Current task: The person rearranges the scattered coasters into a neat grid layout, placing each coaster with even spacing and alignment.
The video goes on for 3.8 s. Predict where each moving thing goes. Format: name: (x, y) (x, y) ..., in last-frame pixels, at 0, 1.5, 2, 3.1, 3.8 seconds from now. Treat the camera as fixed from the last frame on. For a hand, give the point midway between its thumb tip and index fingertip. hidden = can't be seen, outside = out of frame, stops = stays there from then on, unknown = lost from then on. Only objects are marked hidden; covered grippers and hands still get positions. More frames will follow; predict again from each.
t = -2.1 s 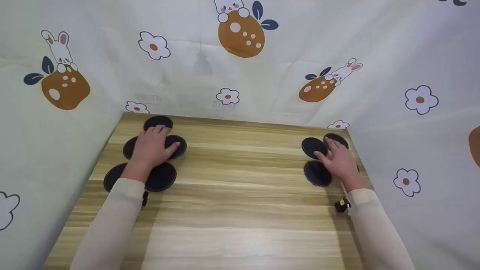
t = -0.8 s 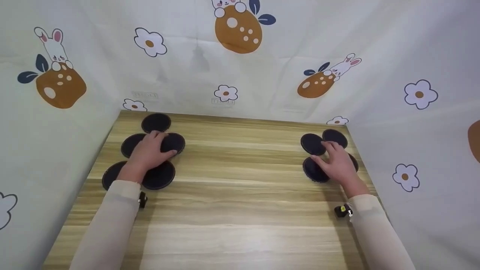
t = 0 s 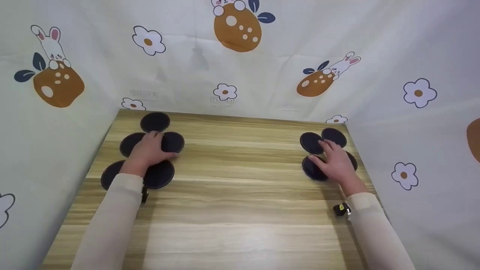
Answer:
round black coaster: (172, 143) (173, 142) (182, 137) (207, 128) (215, 122)
left hand: (167, 146) (168, 146) (176, 140) (202, 130) (211, 126)

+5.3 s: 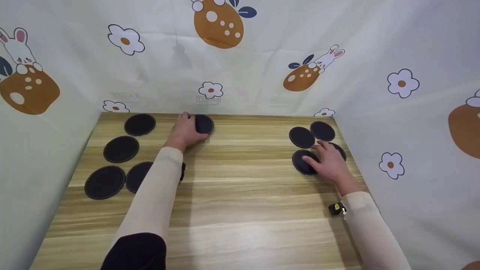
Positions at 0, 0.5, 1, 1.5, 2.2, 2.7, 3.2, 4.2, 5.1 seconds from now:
left hand: (197, 129) (197, 131) (197, 131) (192, 129) (175, 140) (162, 153) (150, 164) (141, 178) (144, 180)

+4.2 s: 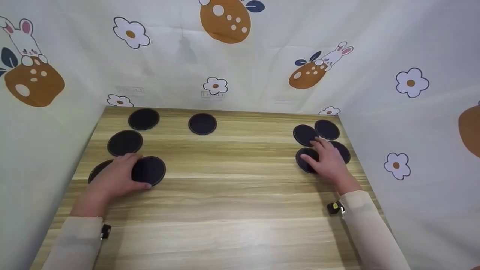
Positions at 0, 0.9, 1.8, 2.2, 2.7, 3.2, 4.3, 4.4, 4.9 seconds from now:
round black coaster: (148, 172) (150, 171) (168, 156) (184, 146) (204, 134) (218, 127) (233, 120) stops
left hand: (144, 173) (147, 174) (163, 158) (178, 149) (199, 137) (213, 130) (228, 123) stops

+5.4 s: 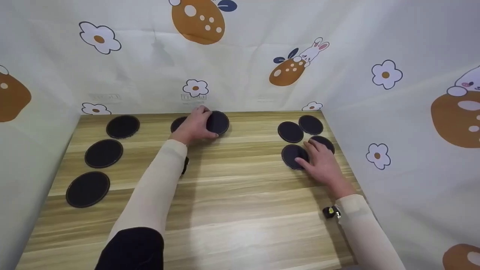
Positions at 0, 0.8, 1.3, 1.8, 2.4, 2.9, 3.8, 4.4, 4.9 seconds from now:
left hand: (213, 127) (214, 128) (212, 129) (211, 129) (211, 129) (207, 129) (178, 141) (183, 141) (189, 144)
right hand: (298, 153) (299, 155) (300, 156) (300, 157) (299, 158) (296, 157) (287, 153) stops

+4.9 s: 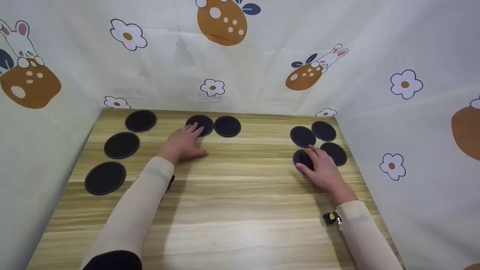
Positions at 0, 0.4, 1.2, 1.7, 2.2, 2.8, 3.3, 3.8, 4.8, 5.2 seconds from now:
round black coaster: (307, 161) (307, 161) (307, 161) (306, 161) (303, 157) (293, 144) (279, 134) (269, 127) (257, 122) (255, 121)
right hand: (298, 159) (299, 159) (301, 162) (300, 163) (299, 160) (287, 146) (273, 137) (264, 130) (252, 127) (251, 125)

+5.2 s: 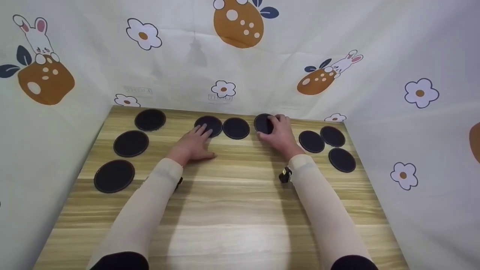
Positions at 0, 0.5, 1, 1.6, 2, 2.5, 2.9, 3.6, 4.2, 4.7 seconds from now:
right hand: (260, 127) (258, 128) (258, 130) (255, 130) (255, 131) (263, 134) (285, 146) (319, 156) (332, 160) (339, 160)

